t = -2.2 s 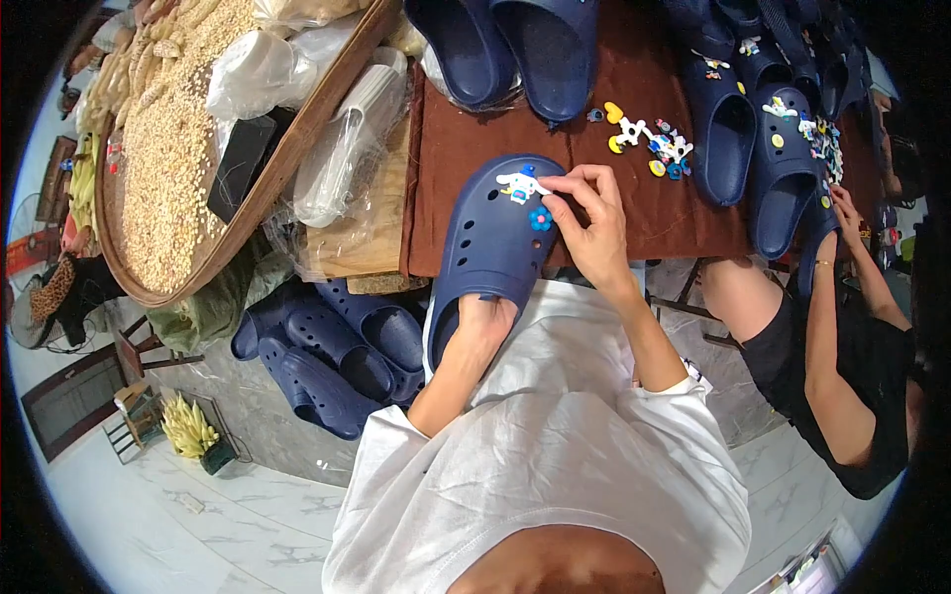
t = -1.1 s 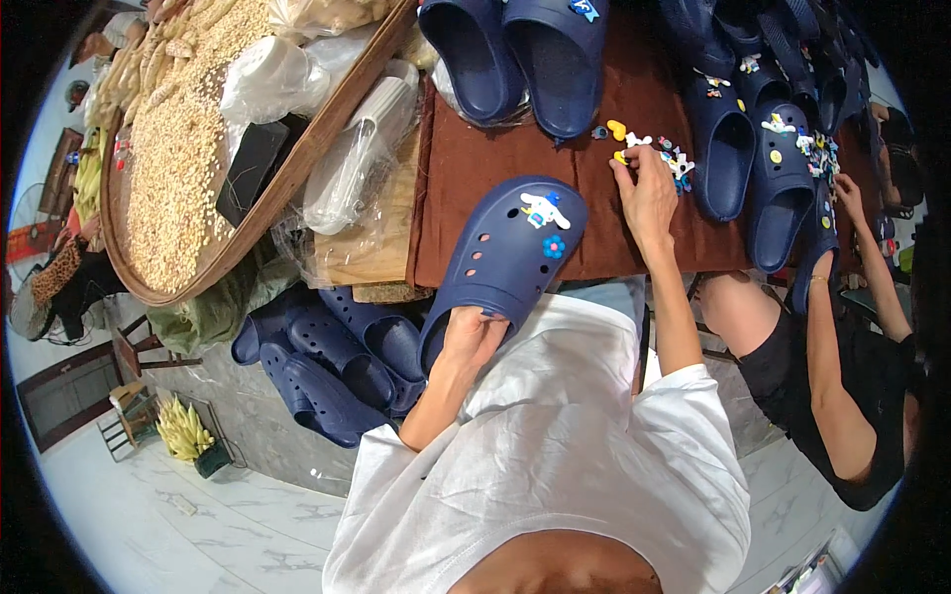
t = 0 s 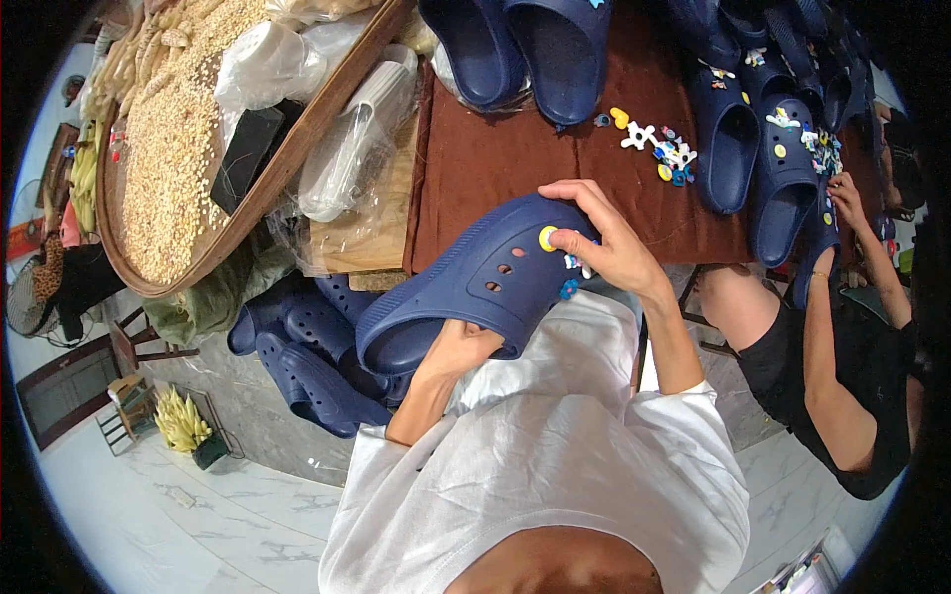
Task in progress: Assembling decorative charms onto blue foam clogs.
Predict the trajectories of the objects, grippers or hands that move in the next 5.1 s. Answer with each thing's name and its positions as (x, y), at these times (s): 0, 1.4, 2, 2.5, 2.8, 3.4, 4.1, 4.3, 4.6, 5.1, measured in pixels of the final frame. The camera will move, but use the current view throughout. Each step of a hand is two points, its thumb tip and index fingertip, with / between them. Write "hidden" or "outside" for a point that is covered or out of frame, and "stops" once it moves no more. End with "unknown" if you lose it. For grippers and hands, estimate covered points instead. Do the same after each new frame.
navy foam clog: (475, 282) (499, 260) (490, 262) (469, 273) (470, 273) (481, 267) (507, 261) (508, 258) (504, 251) (503, 241)
white puppy charm with blue hat: (576, 263) (576, 229) (579, 236) hidden hidden hidden (583, 241) (586, 238) (581, 221) (573, 196)
yellow ring charm: (548, 238) (542, 211) (543, 217) hidden hidden hidden (552, 224) (554, 220) (550, 204) (540, 184)
white long-eared puppy charm: (639, 135) (634, 138) (565, 206) (502, 258) (504, 255) (506, 252) (506, 246) (506, 243) (504, 224) (498, 209)
small pink and teal charm: (602, 119) (602, 119) (602, 119) (602, 119) (602, 119) (602, 119) (602, 119) (602, 119) (610, 142) (623, 189)
left hand: (499, 332)/(501, 273) (484, 266)/(497, 239) (479, 257)/(493, 240) (479, 250)/(489, 241) (496, 253)/(495, 238) (502, 257)/(494, 240) (473, 243)/(496, 239) (474, 242)/(495, 236) (459, 225)/(500, 218) (532, 259)/(513, 227)
right hand: (552, 238)/(546, 201) (637, 143)/(637, 122) (577, 208)/(567, 189) (513, 254)/(497, 238) (519, 258)/(514, 238) (516, 273)/(507, 254) (624, 151)/(622, 133) (615, 128)/(611, 108) (603, 131)/(604, 121) (631, 195)/(622, 185)

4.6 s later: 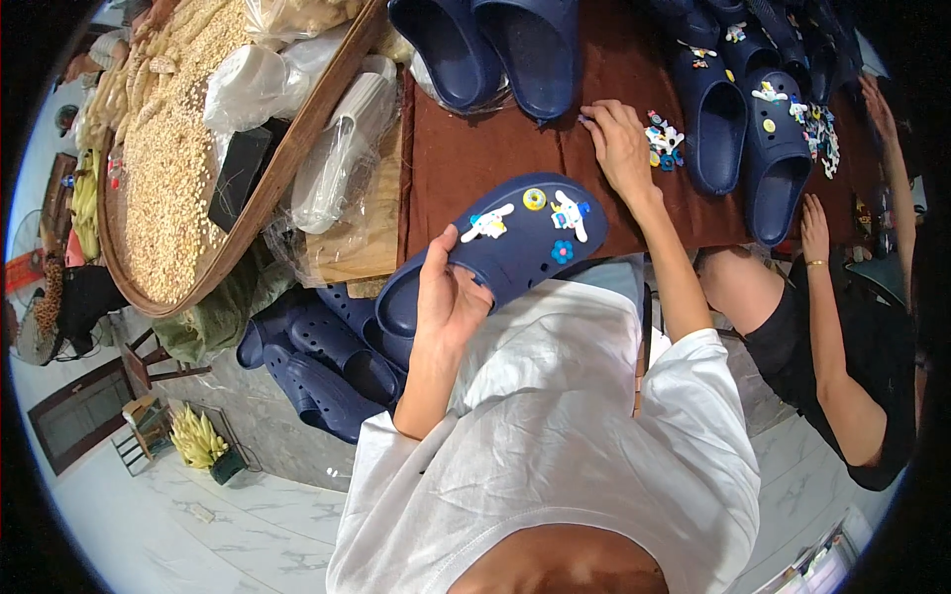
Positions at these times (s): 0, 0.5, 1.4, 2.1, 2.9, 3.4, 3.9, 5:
white puppy charm with blue hat: (569, 214) (558, 189) (559, 191) (542, 184) stops
yellow ring charm: (533, 199) (522, 180) (522, 182) (504, 180) stops
white long-eared puppy charm: (487, 223) (479, 209) (478, 210) (467, 215) stops
small pink and teal charm: (592, 132) (608, 178) (538, 248) (532, 242) stops
small pink and teal charm: hidden (656, 117) (656, 117) (656, 117) (616, 163) (586, 197) (531, 257) hidden
left hand: (447, 227)/(488, 217) (520, 255)/(502, 225) (517, 262)/(504, 227) (522, 264)/(505, 227) (528, 265)/(502, 229) (521, 266)/(507, 239) (524, 265)/(512, 248) (532, 257)/(519, 243)
right hand: (588, 122)/(587, 112) (617, 183)/(608, 174) (544, 248)/(546, 238) (622, 204)/(626, 176) (649, 117)/(650, 104) (584, 205)/(584, 190) (534, 267)/(541, 253) (538, 300)/(542, 281)

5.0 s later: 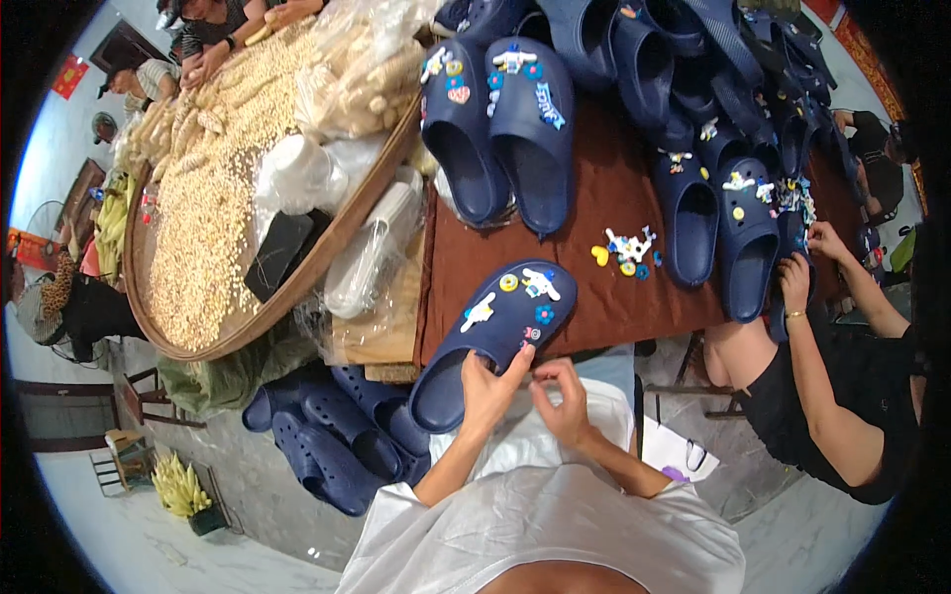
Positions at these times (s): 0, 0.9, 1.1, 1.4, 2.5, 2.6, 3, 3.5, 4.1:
navy foam clog: (493, 334) (529, 118) (549, 42) (526, 8) hidden hidden hidden hidden hidden
navy foam clog: (327, 462) (327, 462) (327, 462) (327, 462) (349, 464) (350, 463) (357, 452) (491, 337) (500, 335)
white puppy charm with blue hat: (539, 282) outside hidden hidden hidden hidden hidden hidden hidden
yellow ring charm: (508, 282) (452, 24) hidden hidden hidden hidden hidden hidden hidden
white long-eared puppy charm: (478, 312) (465, 74) hidden hidden hidden hidden hidden hidden hidden
small pink and teal charm: (532, 333) (541, 21) hidden hidden hidden hidden hidden hidden hidden
left hand: (530, 348)/(519, 336) (498, 389)/(503, 371) (489, 406)/(493, 383) (471, 411)/(471, 391) (328, 478)/(334, 469) (323, 472)/(331, 460) (326, 465)/(340, 448) (487, 358)/(499, 351) (488, 334)/(495, 306)
right hand: (535, 387)/(539, 370) (576, 208)/(584, 174) (584, 85)/(585, 79) (544, 19)/(547, 27) (547, 282)/(539, 278) (548, 312)/(541, 308) (558, 332)/(552, 327) (607, 274)/(603, 261) (618, 248)/(611, 234)

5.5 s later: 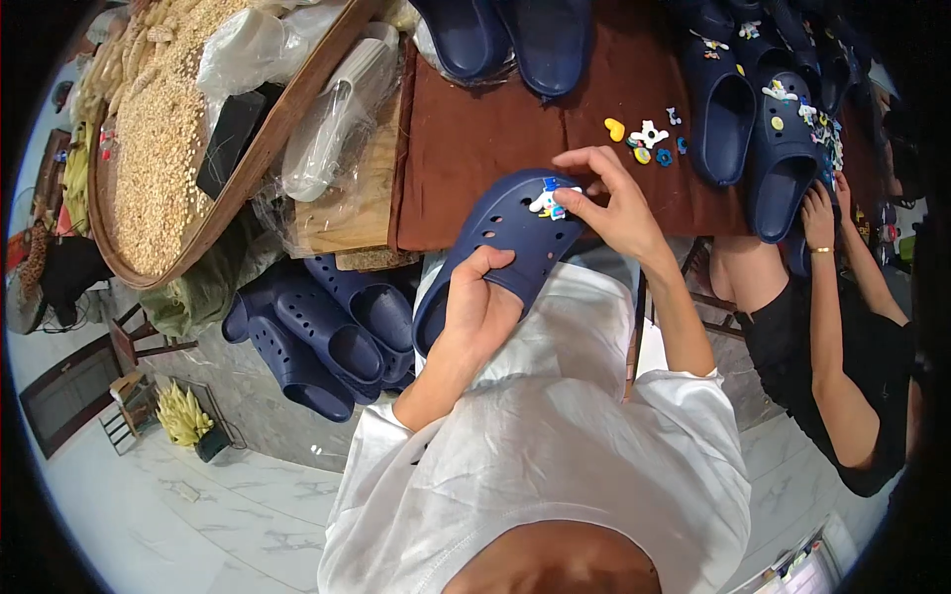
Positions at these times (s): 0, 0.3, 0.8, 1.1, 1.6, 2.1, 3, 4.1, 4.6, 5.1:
navy foam clog: (498, 255) (500, 260) (499, 259) (497, 259) (494, 254) (494, 249) (490, 248) (501, 234) stops
white puppy charm with blue hat: (553, 199) (549, 202) (548, 203) (537, 201) (544, 204) (537, 199) (543, 196) (528, 175) stops
yellow heart charm: (614, 129) (614, 129) (614, 129) (614, 129) (614, 129) (614, 129) (614, 129) (613, 132) (600, 149) (600, 149)
left hand: (510, 255)/(521, 216) (514, 259)/(521, 219) (521, 260)/(528, 224) (520, 264)/(522, 230) (511, 278)/(513, 232) (508, 261)/(514, 221) (504, 233)/(507, 211) (494, 222)/(502, 206) (492, 224)/(494, 203) (490, 220)/(493, 204)
right hand: (559, 193)/(563, 167) (554, 199)/(544, 181) (552, 200)/(549, 188) (546, 198)/(546, 184) (550, 208)/(548, 176) (548, 202)/(549, 180) (559, 205)/(559, 175) (610, 144)/(612, 123) (617, 199)/(616, 186) (629, 153)/(642, 140)

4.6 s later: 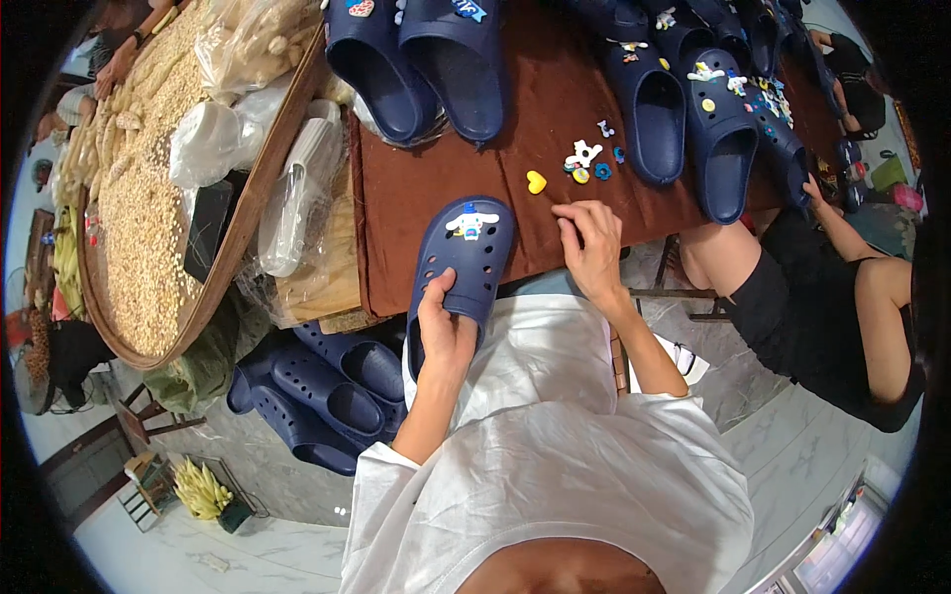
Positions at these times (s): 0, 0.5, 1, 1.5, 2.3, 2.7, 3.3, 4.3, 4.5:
small pink and teal charm: (571, 166) (571, 166) (497, 225) (500, 223) (495, 225) (499, 229) (503, 236) stops
left hand: (449, 272)/(450, 252) (447, 269)/(449, 252) (453, 270)/(462, 248) (457, 274)/(468, 238) (462, 283)/(471, 243) (465, 291)/(471, 250) (472, 302)/(478, 264) (466, 300)/(471, 260) (466, 298)/(473, 256)
right hand: (564, 223)/(560, 210) (570, 175)/(579, 160) (506, 232)/(512, 221) (498, 228)/(503, 201) (493, 224)/(493, 189) (497, 234)/(491, 195) (500, 237)/(491, 201) (489, 221)/(476, 198) (489, 222)/(473, 206)

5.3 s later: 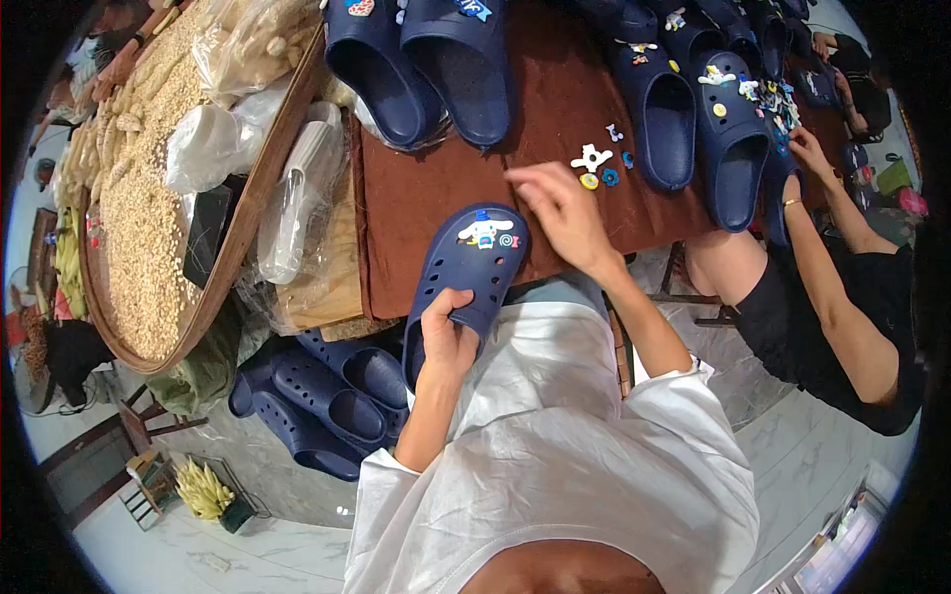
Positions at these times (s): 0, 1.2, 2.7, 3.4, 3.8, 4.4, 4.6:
small pink and teal charm: (508, 241) (482, 231) (496, 229) (486, 219) (494, 230) (488, 237) (481, 234)
white puppy charm with blue hat: (483, 229) (455, 227) (468, 225) (457, 220) (463, 230) (458, 239) (451, 235)
white long-eared puppy charm: (591, 157) (531, 201) (537, 194) (490, 261) (497, 274) (492, 279) (485, 276)
small lilac bow charm: (614, 132) (520, 180) stops
left hand: (463, 294)/(468, 262) (443, 285)/(446, 262) (456, 281)/(463, 268) (458, 284)/(459, 267) (485, 302)/(463, 277) (481, 312)/(464, 288) (468, 309)/(466, 286)
right hand: (527, 193)/(517, 177) (554, 182)/(544, 164) (538, 206)/(552, 192) (498, 282)/(504, 260) (500, 276)/(506, 243) (491, 280)/(492, 240) (485, 280)/(490, 237)

